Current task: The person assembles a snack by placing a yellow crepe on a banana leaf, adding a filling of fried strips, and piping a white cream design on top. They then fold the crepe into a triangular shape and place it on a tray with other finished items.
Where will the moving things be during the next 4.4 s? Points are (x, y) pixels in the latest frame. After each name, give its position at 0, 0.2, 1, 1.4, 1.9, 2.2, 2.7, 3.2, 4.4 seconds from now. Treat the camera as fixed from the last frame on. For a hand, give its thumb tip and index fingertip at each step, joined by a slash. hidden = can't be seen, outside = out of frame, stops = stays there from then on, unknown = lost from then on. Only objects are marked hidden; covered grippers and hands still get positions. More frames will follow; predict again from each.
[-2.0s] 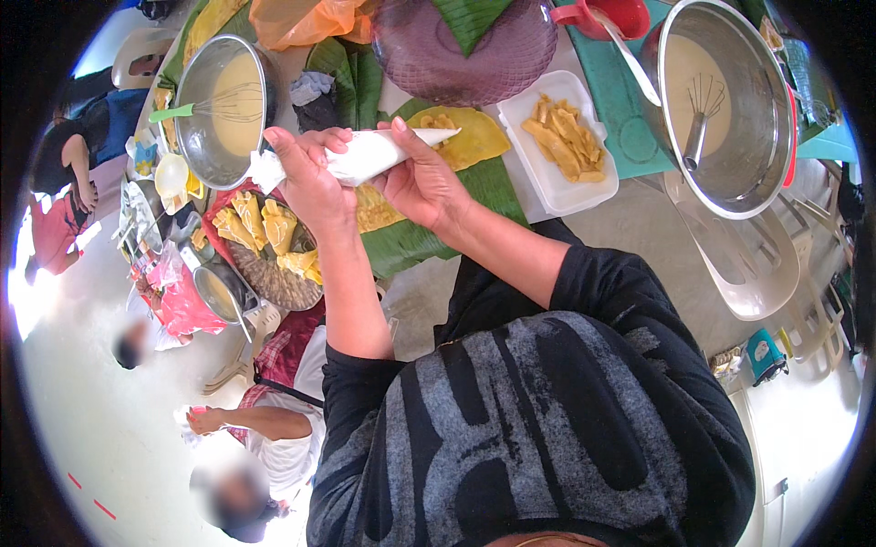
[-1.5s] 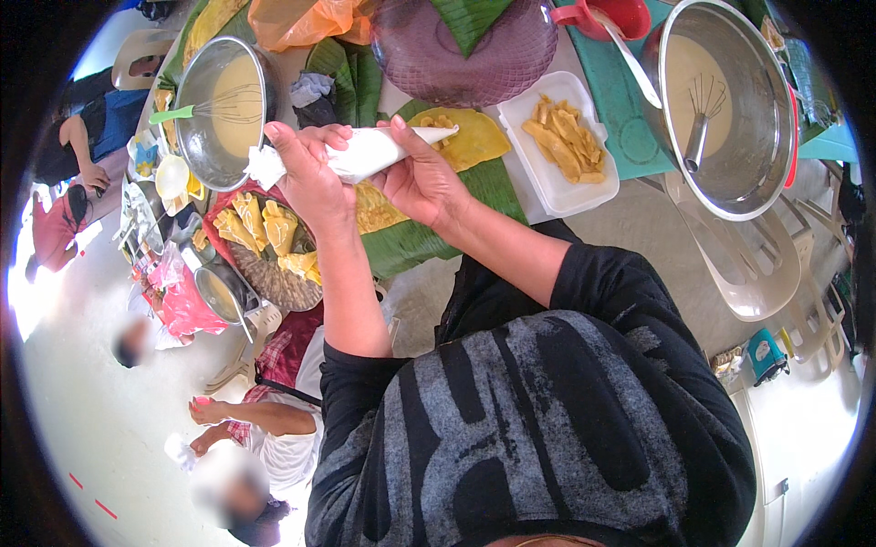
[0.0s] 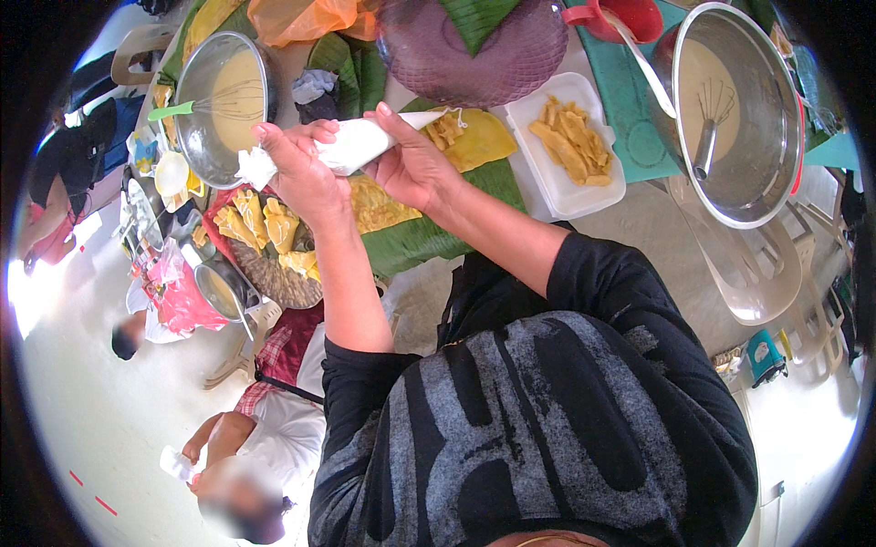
white piping bag: (349, 146) (348, 147) (351, 157) (355, 162) (346, 158) (342, 153) (336, 151) (339, 161) (333, 162)
right hand: (384, 105)/(374, 113) (382, 106)/(372, 113) (388, 118)/(375, 125) (393, 124)/(377, 130) (385, 117)/(368, 126) (378, 110)/(364, 120) (369, 107)/(358, 119) (370, 121)/(361, 128) (365, 124)/(356, 131)

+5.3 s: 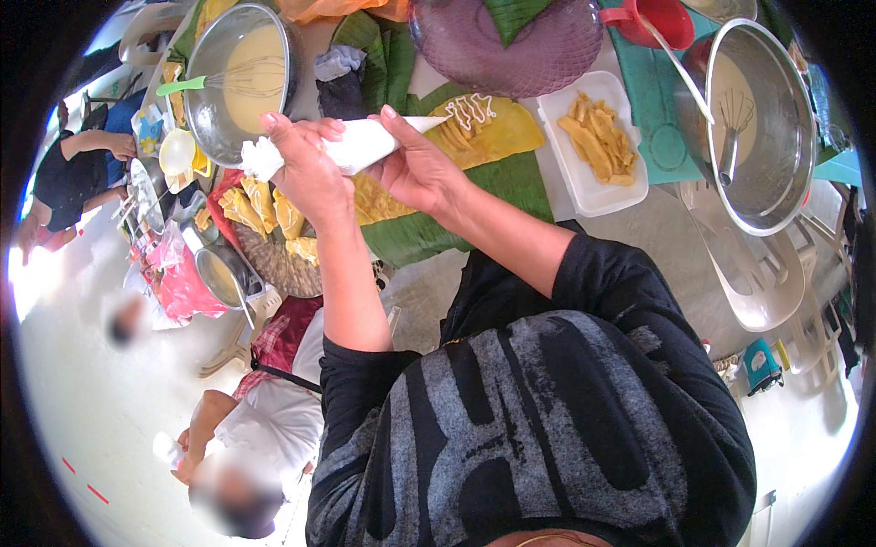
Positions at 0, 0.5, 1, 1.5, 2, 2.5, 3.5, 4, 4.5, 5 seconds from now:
white piping bag: (355, 146) (362, 156) (352, 152) (343, 148) (345, 158) (355, 170) (339, 162) (339, 173) (353, 182) (346, 181)
left hand: (265, 119)/(305, 142) (274, 121)/(305, 142) (265, 125)/(307, 153) (253, 125)/(300, 153) (255, 138)/(298, 160) (268, 147)/(310, 170) (251, 146)/(294, 168) (251, 158)/(294, 179) (268, 164)/(309, 185) (262, 165)/(301, 185)
right hand: (387, 109)/(375, 116) (394, 120)/(382, 128) (385, 116)/(374, 122) (374, 110)/(366, 116) (373, 119)/(363, 127) (384, 133)/(373, 139) (366, 123)/(357, 130) (366, 133)/(356, 141) (380, 143)/(365, 151) (372, 143)/(361, 149)

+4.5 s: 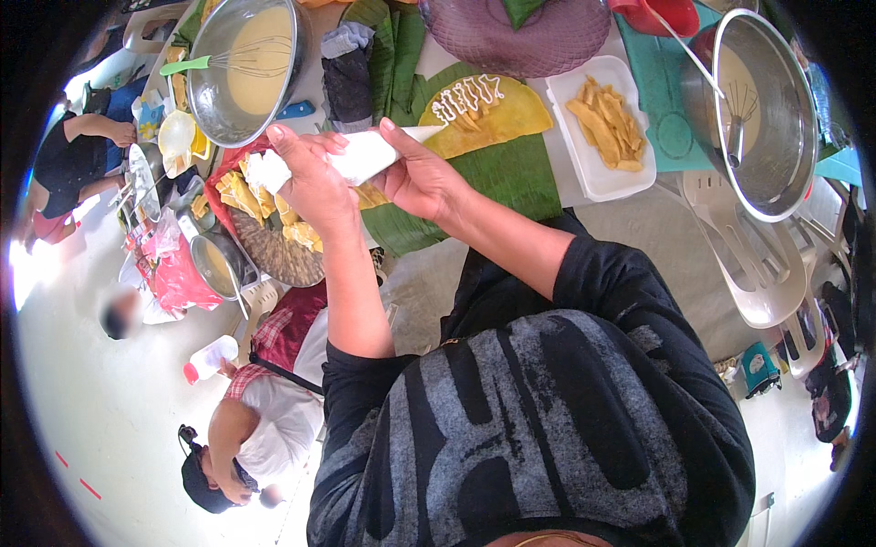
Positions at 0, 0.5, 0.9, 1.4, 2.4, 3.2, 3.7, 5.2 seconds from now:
white piping bag: (357, 157) (350, 157) (341, 158) (343, 171) (379, 172) (399, 170) (432, 153) (425, 177)
left hand: (270, 132)/(311, 157) (265, 133)/(303, 157) (252, 138)/(298, 163) (254, 155)/(299, 178) (290, 156)/(335, 175) (293, 187)/(346, 194) (339, 154)/(388, 174) (348, 174)/(393, 193)
right hand: (386, 120)/(370, 128) (378, 120)/(366, 128) (366, 119)/(357, 126) (367, 131)/(355, 139) (404, 131)/(373, 145) (421, 121)/(403, 132) (449, 97)/(435, 114) (441, 121)/(417, 139)

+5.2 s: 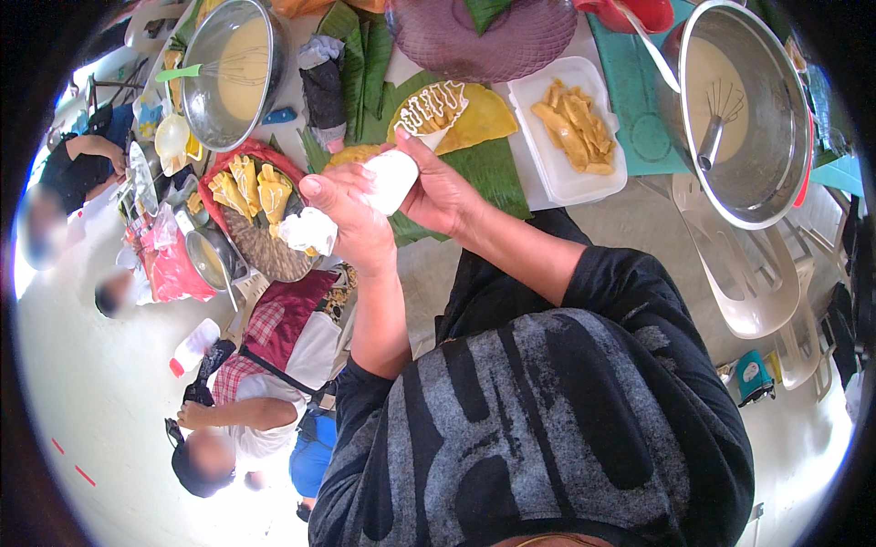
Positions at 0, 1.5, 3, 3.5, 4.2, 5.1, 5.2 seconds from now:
white piping bag: (383, 183) (319, 87) outside outside hidden hidden hidden
left hand: (304, 185)/(351, 199) (226, 96)/(255, 96) outside outside (377, 172)/(373, 168) (412, 145)/(403, 143) (409, 144)/(401, 141)
right hand: (404, 128)/(382, 146) (337, 85)/(348, 34) unknown

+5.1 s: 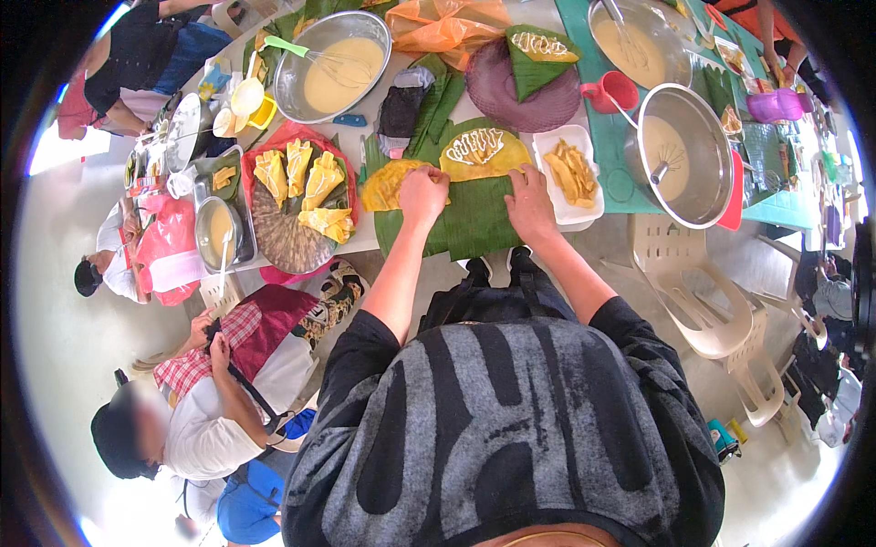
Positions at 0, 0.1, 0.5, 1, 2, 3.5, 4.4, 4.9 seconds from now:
left hand: (445, 177)/(436, 176) (444, 175)/(435, 174) (443, 170)/(434, 168) (442, 170)/(429, 156) (447, 169)/(431, 155) (454, 170)/(450, 164) (464, 178)/(462, 170) (466, 178)/(463, 169)
right hand: (510, 197)/(513, 172) (511, 197)/(515, 171) (524, 165)/(522, 150) (520, 155)/(519, 139) (498, 178)/(494, 163) (477, 170)/(480, 167) (522, 170)/(523, 151) (522, 164)/(527, 141)

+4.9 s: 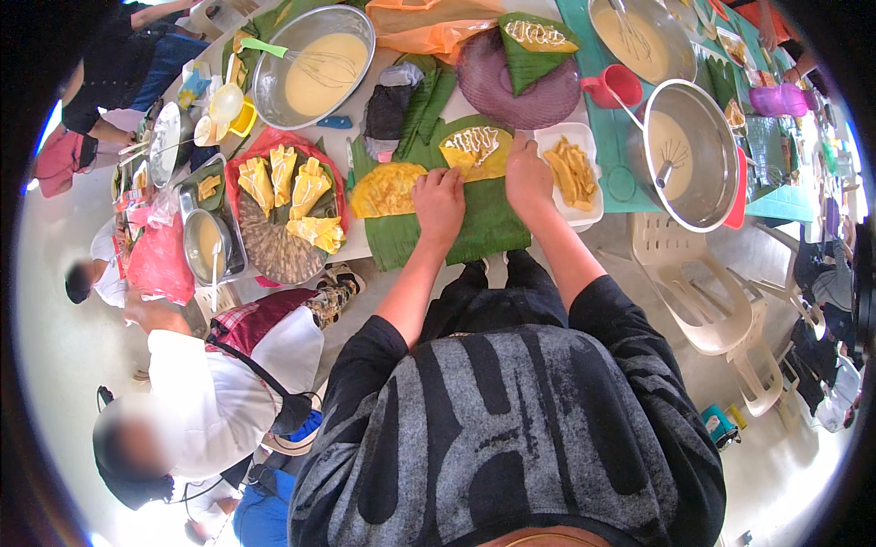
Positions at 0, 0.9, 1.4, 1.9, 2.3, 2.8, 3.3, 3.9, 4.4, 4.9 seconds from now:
left hand: (460, 179)/(457, 170) (467, 179)/(462, 170) (464, 168)/(458, 169) (460, 163)/(444, 156) (463, 164)/(444, 152) (463, 166)/(443, 155) (465, 169)/(444, 155) (448, 213)/(432, 205) (469, 223)/(449, 207) (474, 246)/(462, 221)
right hand: (519, 162)/(524, 138) (487, 159)/(495, 144) (488, 166)/(491, 148) (491, 167)/(501, 153) (492, 170)/(505, 154) (488, 166)/(499, 167) (492, 170)/(504, 165) (470, 208)/(472, 181) (475, 207)/(470, 183) (482, 206)/(471, 185)

